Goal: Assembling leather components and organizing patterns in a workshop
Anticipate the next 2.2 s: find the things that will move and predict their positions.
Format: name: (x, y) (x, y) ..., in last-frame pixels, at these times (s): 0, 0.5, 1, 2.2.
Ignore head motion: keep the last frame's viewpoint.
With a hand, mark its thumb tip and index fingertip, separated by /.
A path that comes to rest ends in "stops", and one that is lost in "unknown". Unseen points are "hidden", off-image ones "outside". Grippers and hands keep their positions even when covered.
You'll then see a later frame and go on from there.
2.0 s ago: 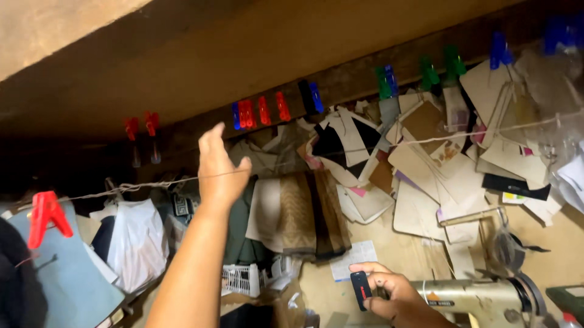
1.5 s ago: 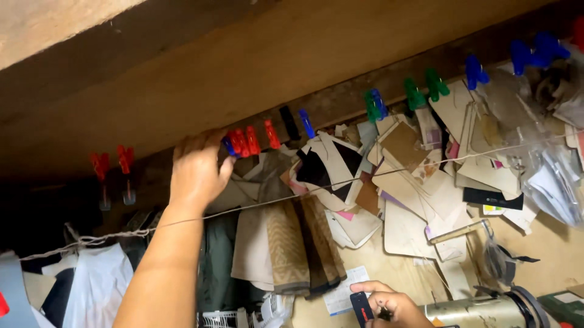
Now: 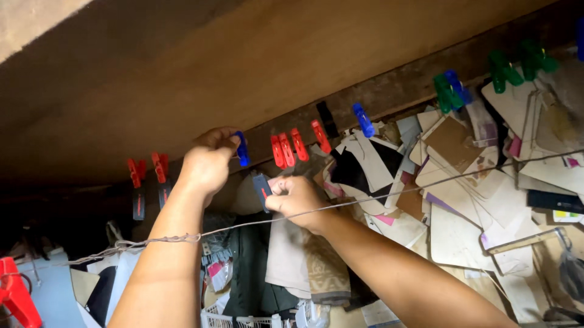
black leather tag with red stripe: (264, 192) (255, 185) (256, 179) (249, 177)
right hand: (263, 202)/(268, 202) (257, 195)/(261, 195) (257, 187)/(261, 188) (252, 186)/(254, 187)

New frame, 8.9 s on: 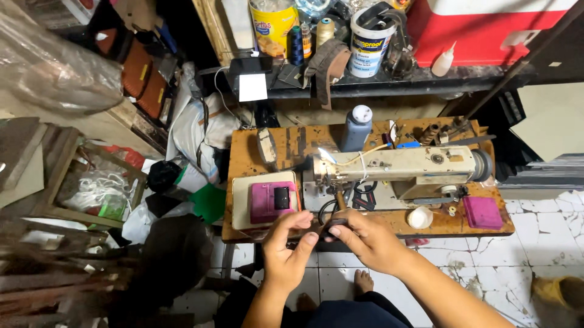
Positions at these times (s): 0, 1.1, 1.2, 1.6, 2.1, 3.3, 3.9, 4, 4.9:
black leather tag with red stripe: (332, 228) (304, 209) (299, 203) (284, 195) (282, 192) (277, 191) (284, 194) (287, 195) (282, 192)
left hand: (311, 234)/(306, 214) (301, 196)/(305, 191) (294, 189)/(300, 182) (284, 189)/(287, 183) (280, 188)/(282, 184) (270, 191)/(270, 187) (271, 194)/(272, 192) stops
right hand: (335, 232)/(329, 227) (308, 221)/(308, 220) (304, 213)/(301, 207) (283, 198)/(286, 195) (284, 196)/(284, 192) (286, 198)/(288, 193) (294, 199)/(295, 194) (297, 198)/(298, 194) (293, 198)/(289, 185)

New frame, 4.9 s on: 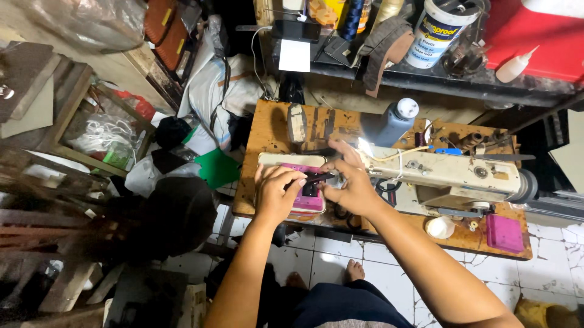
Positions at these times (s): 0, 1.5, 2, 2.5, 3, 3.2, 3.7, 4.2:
black leather tag with red stripe: (312, 179) (310, 175) (304, 175) (301, 177) (315, 181) (321, 180) (318, 180) (331, 178)
left hand: (304, 180)/(305, 177) (315, 181)/(314, 174) (304, 180)/(302, 173) (292, 182)/(291, 175) (306, 186)/(306, 181) (310, 186)/(310, 181) (313, 188)/(312, 181) (324, 185)/(323, 179)
right hand: (323, 187)/(322, 172) (315, 185)/(318, 176) (312, 186)/(314, 179) (311, 186)/(314, 180) (328, 191)/(332, 183) (332, 188)/(335, 182) (326, 186)/(329, 179) (345, 187)/(350, 178)

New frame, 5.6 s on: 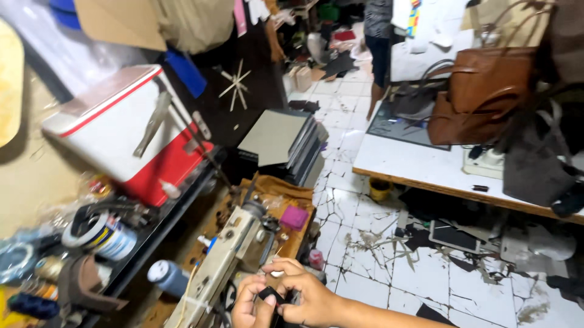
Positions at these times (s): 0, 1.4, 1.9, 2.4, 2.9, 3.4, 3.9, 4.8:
black leather tag with red stripe: (272, 296) outside outside outside outside outside outside outside
right hand: (281, 308)/(282, 302) outside outside outside outside outside outside outside

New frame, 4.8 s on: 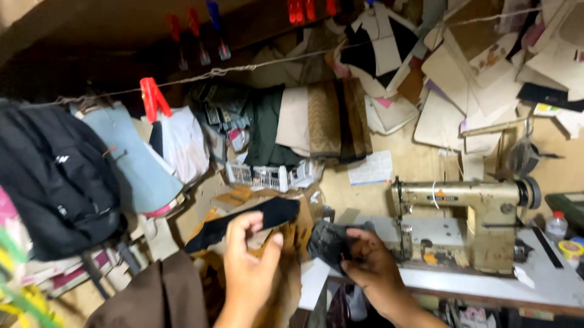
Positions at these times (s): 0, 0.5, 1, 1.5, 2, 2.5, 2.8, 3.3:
black leather tag with red stripe: (349, 250) (349, 147) (363, 127) (313, 79) (285, 46) (284, 43) (281, 39) (281, 40)
red clothespin: (292, 11) (292, 11) (297, 2) outside (274, 14) (277, 16) stops
left hand: (276, 238)/(261, 218) (293, 61)/(285, 17) (301, 23)/outside outside outside outside/(275, 1) stops
right hand: (342, 261)/(348, 232) (352, 151)/(355, 132) (365, 132)/(371, 112) (313, 83)/(315, 62) (287, 52)/(289, 34) (283, 41)/(284, 41) stops

